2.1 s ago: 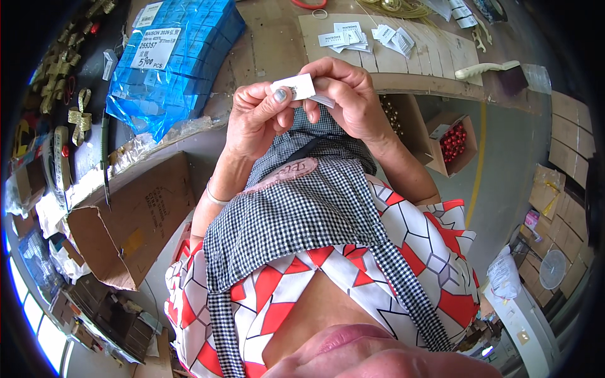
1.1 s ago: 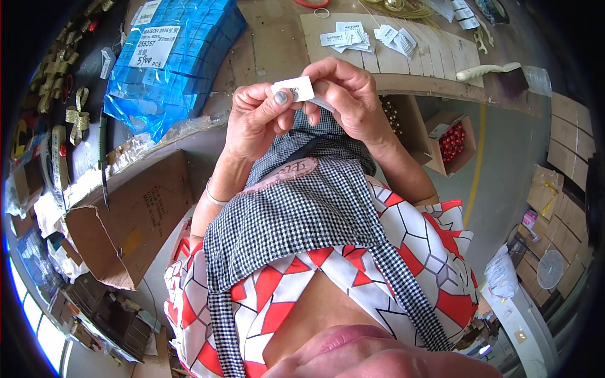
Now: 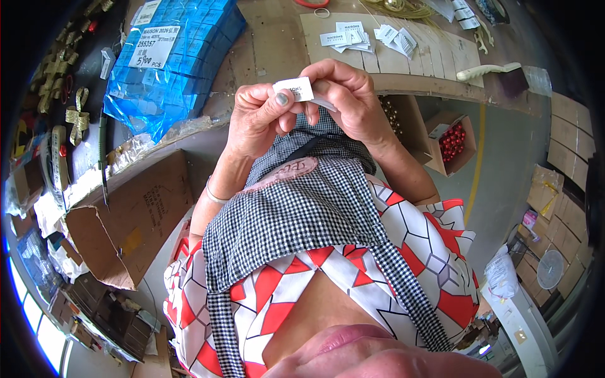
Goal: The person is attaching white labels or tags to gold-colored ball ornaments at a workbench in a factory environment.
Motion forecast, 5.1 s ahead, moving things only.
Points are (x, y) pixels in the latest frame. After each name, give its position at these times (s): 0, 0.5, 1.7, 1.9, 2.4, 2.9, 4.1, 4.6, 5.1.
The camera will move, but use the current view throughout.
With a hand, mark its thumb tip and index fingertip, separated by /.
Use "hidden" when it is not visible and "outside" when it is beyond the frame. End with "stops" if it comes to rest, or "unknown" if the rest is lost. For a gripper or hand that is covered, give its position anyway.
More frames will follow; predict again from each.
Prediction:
stack of white labels: (296, 91) (295, 92) (291, 96) (290, 99) (293, 81) (293, 63) (249, 21) (254, 30) (274, 41)
left hand: (277, 92)/(294, 110) (283, 91)/(297, 109) (280, 101)/(290, 114) (278, 107)/(292, 117) (296, 86)/(294, 81) (286, 79)/(289, 70) (258, 25)/(256, 2) (262, 37)/(255, 6) (278, 48)/(277, 36)
right hand: (316, 80)/(299, 80) (315, 77)/(298, 78) (307, 91)/(293, 89) (308, 95)/(294, 91) (307, 92)/(304, 85) (304, 75)/(303, 67) (263, 10)/outside (250, 15)/(256, 5) (316, 7)/outside

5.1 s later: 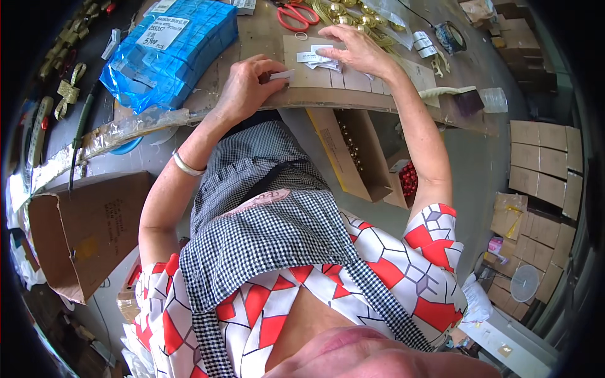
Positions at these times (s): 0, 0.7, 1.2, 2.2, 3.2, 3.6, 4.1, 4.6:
stack of white labels: (280, 75) (310, 68) (311, 66) (300, 61) (296, 64) (296, 70) (300, 73) (287, 66)
small pile of white labels: (320, 58) (333, 57) (338, 61) hidden hidden hidden hidden hidden
left hand: (282, 82)/(283, 70) (310, 72)/(314, 61) (311, 72)/(316, 60) (297, 69)/(302, 40) (305, 69)/(307, 29) (301, 80)/(304, 31) (301, 82)/(309, 37) (290, 74)/(295, 27)
right hand: (321, 50)/(321, 33) (321, 61)/(326, 49) (322, 62)/(333, 49) (305, 52)/(306, 48) (296, 52)/(304, 38) (323, 39)/(301, 32) (319, 31)/(294, 23) (303, 47)/(292, 41)

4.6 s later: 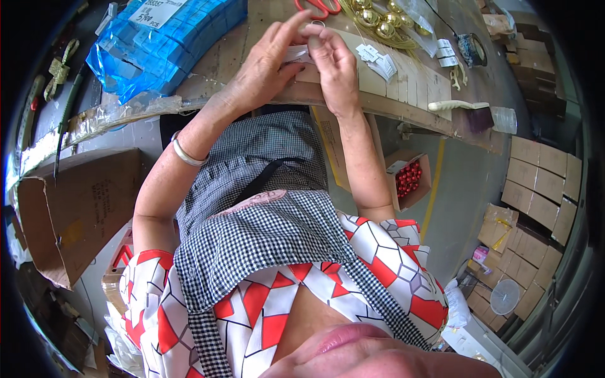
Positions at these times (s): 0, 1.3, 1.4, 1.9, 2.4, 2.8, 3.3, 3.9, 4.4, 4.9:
stack of white labels: (297, 55) (311, 39) (313, 37) (308, 46) (291, 63) (318, 73) (323, 72) (324, 70) (338, 77) (363, 80)
left hand: (298, 63)/(314, 15) (305, 62)/(296, 32) (308, 57)/(299, 31) (298, 60)/(297, 37) (280, 71)/(283, 50) (300, 81)/(311, 62) (309, 78)/(317, 62) (311, 79)/(318, 60) (325, 81)/(334, 65) (350, 85)/(358, 69)
right hand: (318, 37)/(305, 28) (294, 30)/(303, 41) (298, 26)/(303, 38) (319, 42)/(307, 41) (321, 81)/(329, 73) (332, 62)/(328, 55) (368, 53)/(365, 43) (387, 46)/(386, 41) (383, 66)/(391, 58) (373, 76)/(383, 68)

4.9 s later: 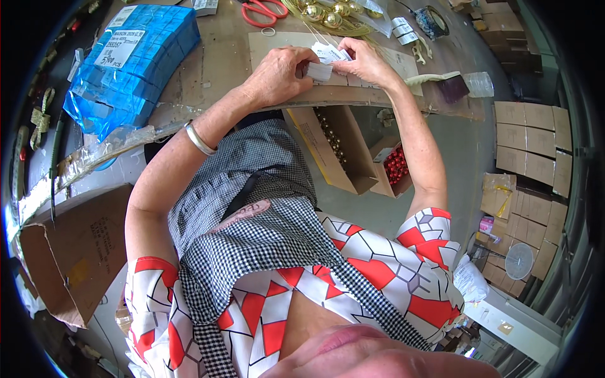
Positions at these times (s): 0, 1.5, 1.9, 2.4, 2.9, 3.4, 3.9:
stack of white labels: (319, 71) (307, 60) (308, 61) stops
left hand: (307, 79)/(313, 61) (302, 70)/(307, 41) (305, 70)/(307, 43) (307, 70)/(313, 40) stops
right hand: (330, 65)/(340, 56) (315, 46)/(313, 50) (325, 40)/(316, 43) (335, 35)/(316, 32) (329, 49)/(322, 43) (350, 51)/(349, 46) (330, 53)/(329, 50)

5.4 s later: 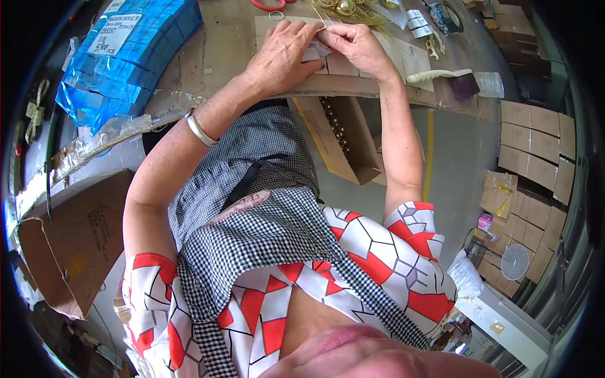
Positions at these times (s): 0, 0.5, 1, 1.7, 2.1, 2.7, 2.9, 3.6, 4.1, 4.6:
stack of white labels: (315, 50) (307, 53) (297, 57) (302, 41) (300, 45) (299, 47) (297, 50) (299, 47) (292, 52) (284, 58)
left hand: (317, 59)/(322, 23) (309, 63)/(310, 36) (301, 70)/(303, 42) (307, 58)/(311, 20) (308, 55)/(312, 12) (301, 53)/(307, 7) (303, 55)/(308, 8) (307, 55)/(315, 8) (291, 35)/outside (292, 59)/(273, 1)
right hand: (323, 33)/(319, 31) (315, 37)/(320, 32) (312, 44)/(315, 38) (317, 33)/(312, 28) (306, 33)/(305, 32) (286, 63)/(309, 14) (288, 70)/(305, 24) (334, 3)/outside (280, 16)/(275, 27) (289, 8)/(307, 11)

